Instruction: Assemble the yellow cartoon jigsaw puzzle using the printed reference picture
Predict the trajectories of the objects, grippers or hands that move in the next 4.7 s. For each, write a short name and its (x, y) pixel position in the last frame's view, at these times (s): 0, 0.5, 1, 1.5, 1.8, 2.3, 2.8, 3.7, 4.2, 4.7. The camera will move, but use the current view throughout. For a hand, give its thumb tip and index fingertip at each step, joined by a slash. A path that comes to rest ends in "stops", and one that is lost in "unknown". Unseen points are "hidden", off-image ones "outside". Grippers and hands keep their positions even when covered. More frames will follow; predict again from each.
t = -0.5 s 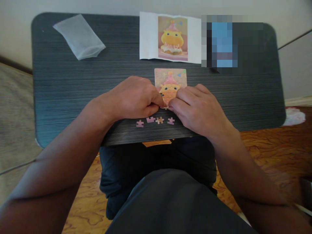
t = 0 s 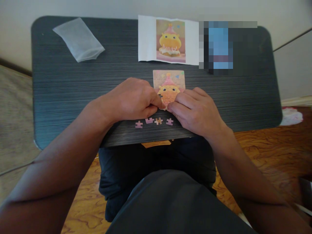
orange and cream jigsaw piece: (165, 109) (166, 110) (165, 111) (188, 108) (197, 101) stops
dark pink and orange jigsaw piece: hidden hidden hidden hidden hidden hidden (139, 85) (139, 85) (142, 81) (157, 90)
right hand: (173, 108)/(169, 111) (175, 115)/(167, 117) (172, 118)/(169, 121) (195, 112)/(195, 113) (204, 106)/(203, 107) (211, 102)/(210, 106) (211, 107)/(211, 110) (208, 107)/(207, 110) (209, 106)/(207, 110) (209, 105)/(207, 109)

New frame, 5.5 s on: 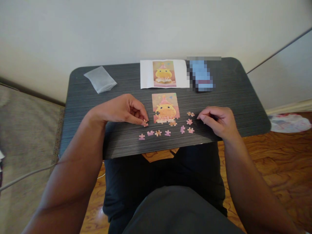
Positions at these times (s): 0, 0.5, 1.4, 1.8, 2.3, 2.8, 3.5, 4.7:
left hand: (146, 125)/(148, 123) (142, 126)/(144, 128) (142, 125)/(143, 127) (143, 125)/(143, 127) (144, 125)/(145, 126) (157, 134)/(160, 132) (151, 134)/(150, 130) (159, 119)/(159, 122)
right hand: (200, 117)/(199, 121) (200, 116)/(199, 121) (200, 117)/(199, 121) (200, 116)/(199, 121) (200, 116)/(200, 121) (200, 116)/(199, 120) (200, 115)/(200, 120) (191, 119)/(193, 118)

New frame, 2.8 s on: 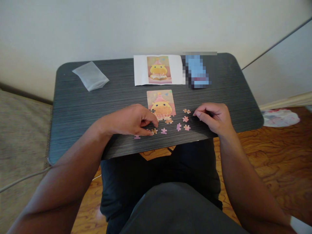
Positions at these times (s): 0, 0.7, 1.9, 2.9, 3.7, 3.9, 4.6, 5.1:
orange and cream jigsaw piece: (187, 111) (187, 111) (186, 113) (162, 121) (160, 120) (152, 115) (150, 122) (142, 125)
left hand: (153, 133)/(156, 130) (146, 133)/(146, 128) (154, 117)/(154, 121) (159, 123)/(156, 124) (156, 121)/(152, 124) (151, 118)/(153, 117) (146, 122)/(150, 120) (140, 125)/(144, 123)
right hand: (196, 113)/(196, 117) (196, 112)/(196, 117) (187, 117)/(189, 115) (168, 124)/(168, 122) (187, 113)/(187, 115) (189, 113)/(189, 115) (179, 132)/(182, 127) (180, 131)/(179, 129)

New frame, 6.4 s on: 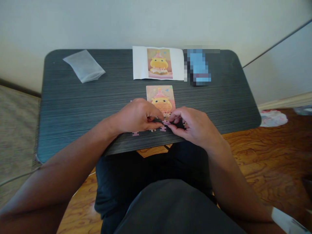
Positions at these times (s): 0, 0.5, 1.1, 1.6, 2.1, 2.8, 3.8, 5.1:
pink jigsaw piece: (166, 122) (165, 123) (153, 115) (138, 112) (135, 112) hidden hidden hidden
orange and yellow jigsaw piece: (153, 130) (153, 130) (153, 130) (153, 130) (153, 130) (158, 132) (166, 119) (165, 120)
left hand: (163, 125)/(164, 125) (161, 124)/(164, 125) (151, 117)/(151, 116) (134, 112)/(135, 109) (130, 111)/(131, 110) (152, 126)/(154, 125) (159, 121)/(158, 121) (160, 121)/(160, 124)
right hand: (171, 127)/(170, 121) (168, 129)/(168, 122) (191, 127)/(191, 126) (166, 132)/(167, 130) (161, 133)/(162, 131) (160, 134)/(162, 133) (173, 122)/(174, 122) (169, 122)/(169, 124)

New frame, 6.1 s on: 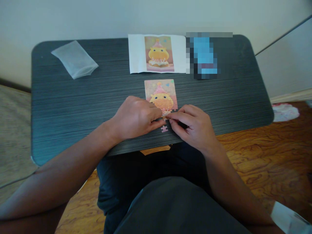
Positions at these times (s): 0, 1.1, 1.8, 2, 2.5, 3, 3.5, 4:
orange and yellow jigsaw piece: (166, 118) hidden (168, 117) (167, 117) (166, 119) (151, 105) (135, 91) (135, 91)
right hand: (172, 121)/(167, 118) (182, 116)/(174, 115) (179, 118)/(172, 118) (177, 119)/(170, 118) (177, 119)/(169, 118) (184, 115)/(177, 114) (191, 111)/(188, 106) (189, 112)/(188, 107)

